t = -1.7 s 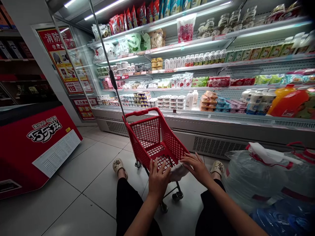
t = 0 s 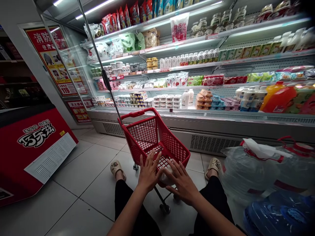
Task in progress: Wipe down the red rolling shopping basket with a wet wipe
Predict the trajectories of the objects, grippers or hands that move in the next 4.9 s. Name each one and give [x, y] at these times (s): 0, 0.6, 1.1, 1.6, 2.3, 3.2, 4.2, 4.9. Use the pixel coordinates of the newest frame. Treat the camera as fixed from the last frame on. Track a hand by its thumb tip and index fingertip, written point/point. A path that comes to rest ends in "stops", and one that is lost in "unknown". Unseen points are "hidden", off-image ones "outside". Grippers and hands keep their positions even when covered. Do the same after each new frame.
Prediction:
white wet wipe: [166, 176] [172, 174] [174, 170] [172, 177] [176, 164] [179, 165] [185, 159] [185, 157]
left hand: [164, 168]/[162, 153] [169, 170]/[167, 155] [169, 171]/[167, 156] [170, 171]/[167, 155] [171, 171]/[169, 155] [173, 176]/[167, 156] [162, 172]/[163, 154] [161, 171]/[165, 154]
right hand: [167, 185]/[163, 168] [174, 176]/[171, 163] [176, 176]/[176, 161] [169, 179]/[169, 170] [179, 170]/[174, 159] [175, 172]/[170, 160] [183, 164]/[179, 154] [184, 160]/[178, 153]

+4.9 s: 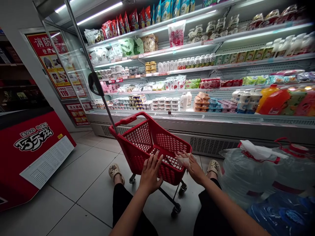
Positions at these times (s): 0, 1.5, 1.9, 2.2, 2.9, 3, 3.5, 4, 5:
red rolling shopping basket: [153, 149] [152, 151] [152, 151] [152, 150] [153, 150] [155, 150] [160, 148] stops
white wet wipe: [183, 160] [185, 156] [164, 155] [185, 155] [176, 153] [179, 153] [170, 150] [148, 151] [176, 148]
left hand: [159, 174]/[163, 156] [156, 164]/[154, 151] [154, 162]/[154, 148] [144, 156]/[142, 148] [149, 156]/[148, 149] [152, 156]/[151, 148] [162, 159]/[161, 145] [140, 158]/[140, 142] [145, 157]/[146, 144]
right hand: [182, 163]/[176, 156] [181, 160]/[183, 149] [159, 162]/[156, 150] [181, 158]/[178, 148] [172, 158]/[169, 148] [176, 156]/[172, 146] [166, 152]/[163, 143] [145, 157]/[141, 146] [174, 150]/[170, 143]

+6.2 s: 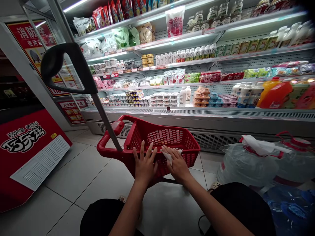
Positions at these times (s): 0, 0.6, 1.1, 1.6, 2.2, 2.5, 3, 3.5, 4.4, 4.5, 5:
red rolling shopping basket: [154, 149] [153, 150] [157, 149] [154, 148] [152, 146] stops
white wet wipe: [170, 155] [166, 157] [174, 162] [180, 178] [177, 173] [187, 163] [184, 163] [171, 172] [166, 173] [171, 165] [177, 167]
left hand: [158, 161]/[158, 148] [155, 163]/[158, 152] [163, 157]/[159, 146] [158, 157]/[153, 144] [154, 154]/[153, 142] [156, 153]/[156, 141] [150, 151]/[152, 142] [155, 151]/[153, 142] [154, 164]/[159, 150] [153, 163]/[158, 150] [151, 165]/[155, 153]
right hand: [169, 160]/[163, 148] [164, 162]/[158, 151] [171, 168]/[167, 154] [183, 189]/[176, 171] [178, 179]/[171, 162] [189, 169]/[182, 159] [189, 170]/[180, 158] [172, 184]/[166, 167] [172, 186]/[162, 170] [180, 175]/[170, 161] [180, 177]/[172, 165]

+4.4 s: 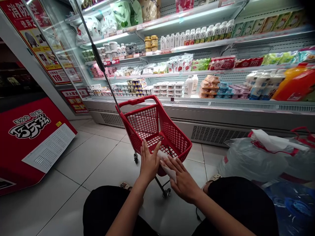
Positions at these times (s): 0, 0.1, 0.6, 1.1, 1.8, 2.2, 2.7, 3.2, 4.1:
red rolling shopping basket: [155, 134] [155, 133] [156, 136] [155, 141] [159, 145] [159, 143] [158, 143] [160, 143] [157, 139]
white wet wipe: [167, 165] [173, 157] [178, 159] [182, 168] [177, 137] [180, 145] [178, 180] [176, 157] [172, 170]
left hand: [155, 155]/[160, 142] [154, 155]/[159, 142] [151, 157]/[156, 144] [172, 179]/[168, 161] [179, 192]/[181, 173] [170, 188]/[175, 174] [177, 181]/[168, 158] [172, 180]/[161, 157] [173, 175]/[163, 152]
right hand: [173, 178]/[162, 162] [181, 167]/[172, 153] [182, 170]/[173, 157] [188, 177]/[174, 166] [183, 141]/[173, 135] [185, 152]/[175, 146] [178, 187]/[164, 175] [180, 169]/[168, 156] [176, 172]/[162, 163]

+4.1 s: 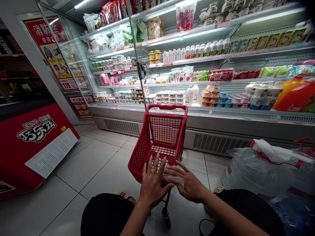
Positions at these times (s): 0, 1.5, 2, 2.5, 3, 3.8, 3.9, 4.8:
red rolling shopping basket: [159, 146] [157, 146] [156, 147] [164, 146] [176, 143] [178, 143] [178, 143] [171, 143]
white wet wipe: [174, 178] hidden [170, 154] [173, 153] [197, 142] [202, 141] [194, 145] [189, 142]
left hand: [174, 183]/[165, 159] [168, 177]/[168, 164] [162, 179]/[165, 166] [161, 179]/[161, 161] [170, 171]/[168, 154] [166, 168]/[166, 153] [167, 169]/[166, 153] [157, 169]/[156, 156]

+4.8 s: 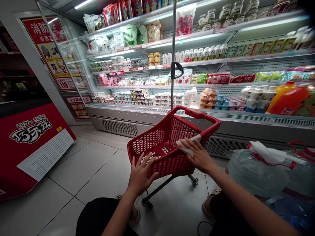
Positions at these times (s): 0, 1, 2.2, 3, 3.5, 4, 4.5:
red rolling shopping basket: [170, 145] [172, 145] [167, 144] [166, 145] [165, 147] [164, 148] [162, 149]
white wet wipe: [188, 144] [188, 142] [170, 155] [178, 148] [178, 150] [203, 129] [188, 139]
left hand: [157, 172]/[156, 158] [161, 174]/[160, 159] [151, 177]/[153, 158] [152, 174]/[157, 158] [163, 173]/[158, 156] [157, 169]/[156, 154] [167, 163]/[163, 148]
right hand: [187, 154]/[179, 145] [184, 155]/[180, 144] [172, 164]/[163, 155] [177, 156]/[169, 147] [174, 161]/[166, 150] [201, 139]/[196, 128] [188, 151]/[180, 140]

